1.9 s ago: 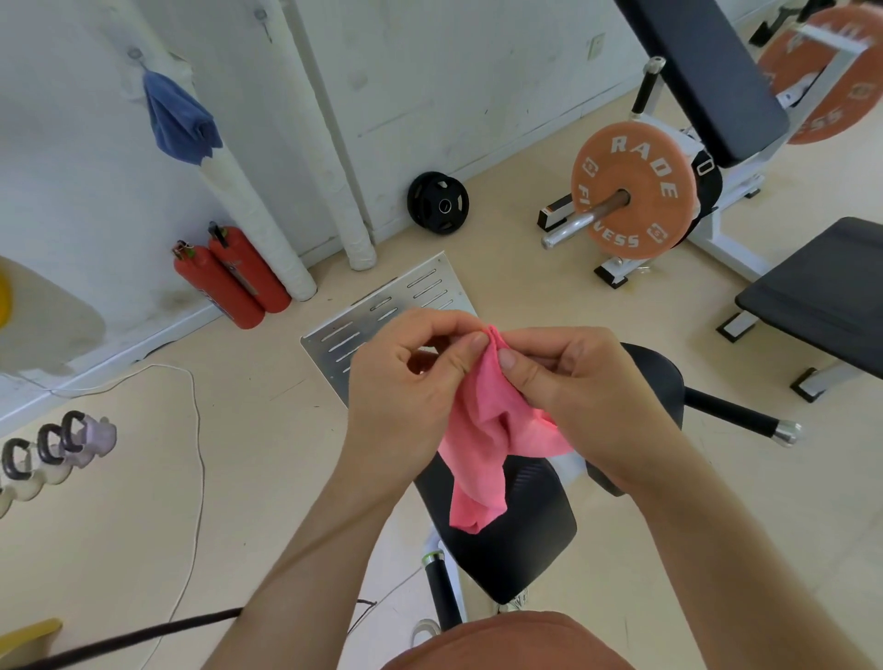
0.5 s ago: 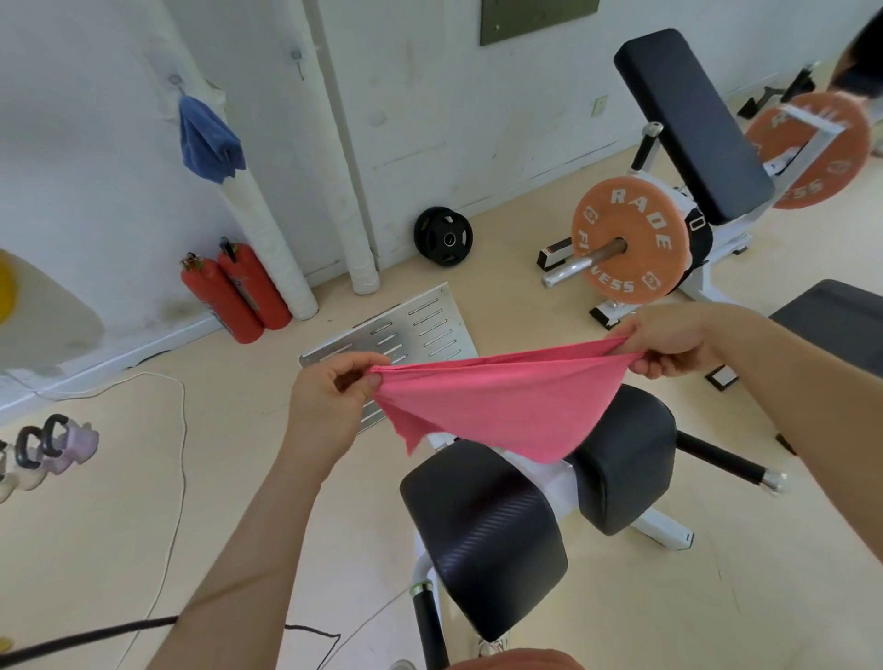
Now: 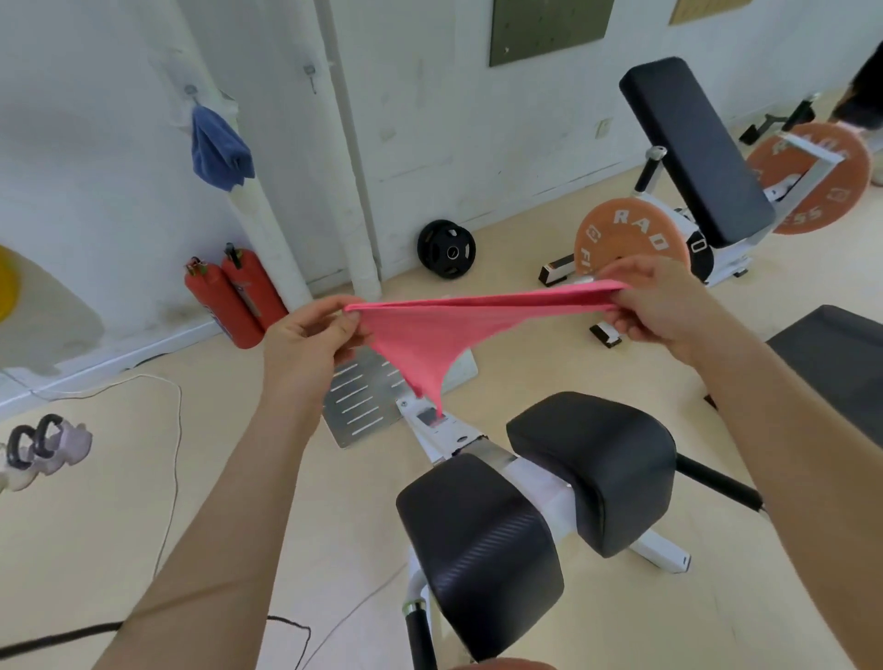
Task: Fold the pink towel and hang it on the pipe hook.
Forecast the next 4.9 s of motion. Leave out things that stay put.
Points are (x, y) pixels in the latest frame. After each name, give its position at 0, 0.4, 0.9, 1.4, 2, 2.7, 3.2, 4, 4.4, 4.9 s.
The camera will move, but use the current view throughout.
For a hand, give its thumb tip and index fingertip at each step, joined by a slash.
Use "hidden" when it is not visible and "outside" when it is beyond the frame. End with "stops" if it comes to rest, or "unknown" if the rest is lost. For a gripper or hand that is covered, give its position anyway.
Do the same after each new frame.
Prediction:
pink towel: (453, 332) (469, 512) (468, 522) (474, 525) (495, 518) (525, 548) (509, 569) (396, 411) (379, 413) (408, 395)
left hand: (354, 316)/(360, 300) (381, 542)/(375, 551) (362, 582)/(372, 559) (366, 595)/(391, 559) (398, 576)/(408, 557) (508, 513)/(520, 505) (507, 526)/(506, 509) (355, 373)/(358, 355) (380, 385)/(392, 372) (354, 379)/(365, 361)
right hand: (613, 297)/(599, 277) (585, 563)/(561, 542) (561, 551)/(561, 555) (559, 575)/(556, 563) (614, 526)/(592, 557) (512, 494)/(515, 480) (519, 512)/(522, 519) (457, 328)/(469, 331) (422, 413)/(408, 370) (451, 355)/(456, 349)

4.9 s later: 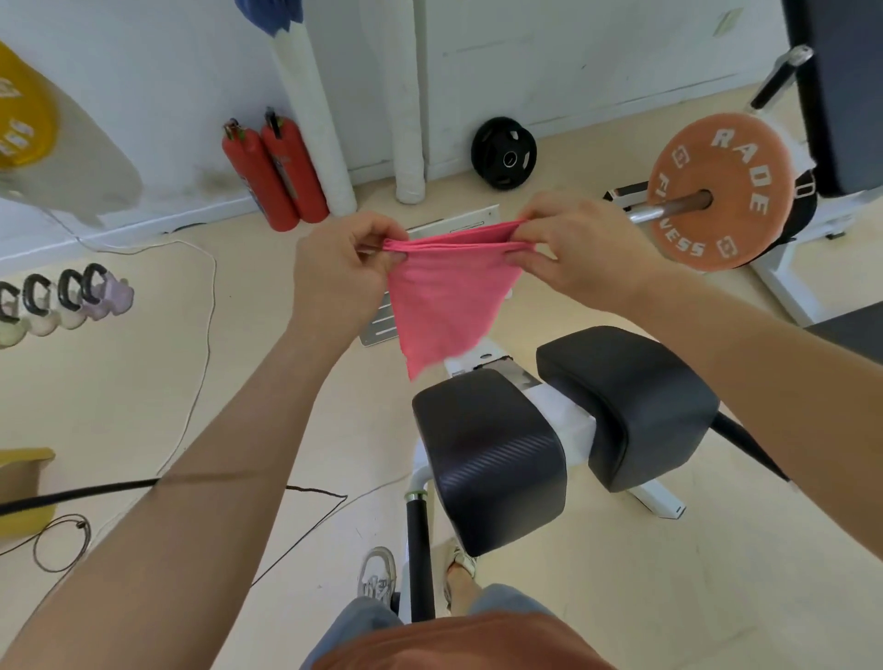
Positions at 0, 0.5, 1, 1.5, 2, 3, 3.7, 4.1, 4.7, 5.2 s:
pink towel: (450, 287) (479, 433) (478, 453) (479, 436) (473, 434) (482, 462) (487, 460) (505, 442) (482, 386) (472, 380)
left hand: (393, 259)/(408, 239) (453, 500)/(467, 495) (471, 558)/(488, 557) (423, 410)/(418, 403) (409, 404)/(413, 387) (516, 433)/(509, 393) (460, 412)/(446, 407) (426, 366)/(430, 374) (496, 357)/(464, 295) (470, 345)/(459, 284)
right hand: (507, 249)/(512, 246) (567, 503)/(549, 488) (577, 548)/(549, 544) (433, 476)/(461, 464) (453, 490)/(453, 490) (525, 492)/(529, 499) (544, 501)/(533, 500) (604, 449)/(599, 462) (487, 357)/(474, 342) (473, 352)/(458, 333)

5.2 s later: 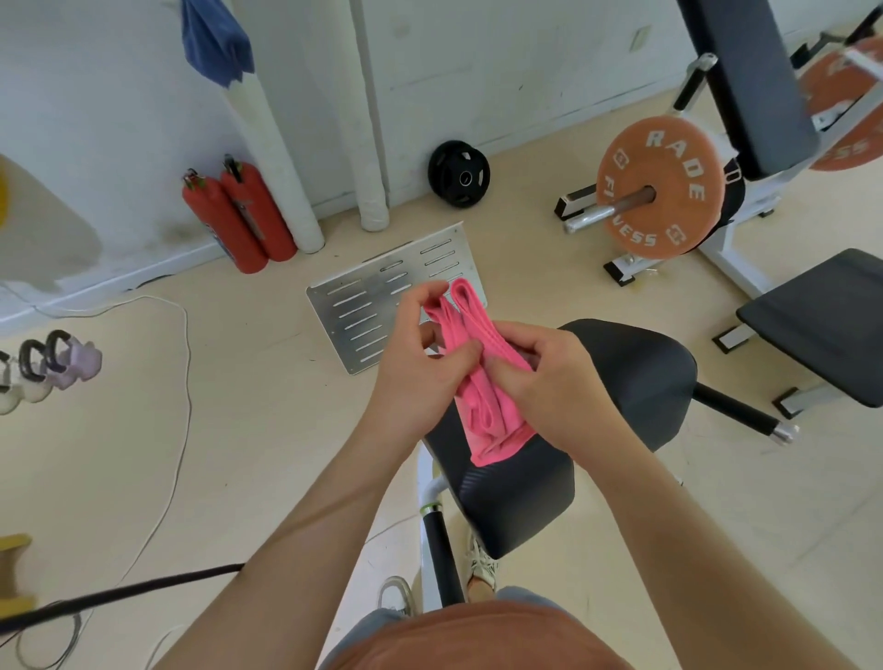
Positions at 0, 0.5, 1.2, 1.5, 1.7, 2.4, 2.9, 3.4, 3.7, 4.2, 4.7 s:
pink towel: (481, 373) (477, 369) (490, 373) (447, 368) (345, 405) outside outside outside outside outside outside
left hand: (475, 342)/(457, 288) (455, 357)/(461, 283) (446, 385)/(446, 379) (430, 345)/(408, 363) (295, 401)/(303, 401) outside (65, 143)/(55, 92) outside outside outside outside
right hand: (479, 347)/(462, 332) (455, 345)/(456, 348) (517, 342)/(488, 338) (438, 304)/(441, 314) (368, 307)/(364, 328) outside/(38, 331) outside/(13, 62) outside outside outside outside

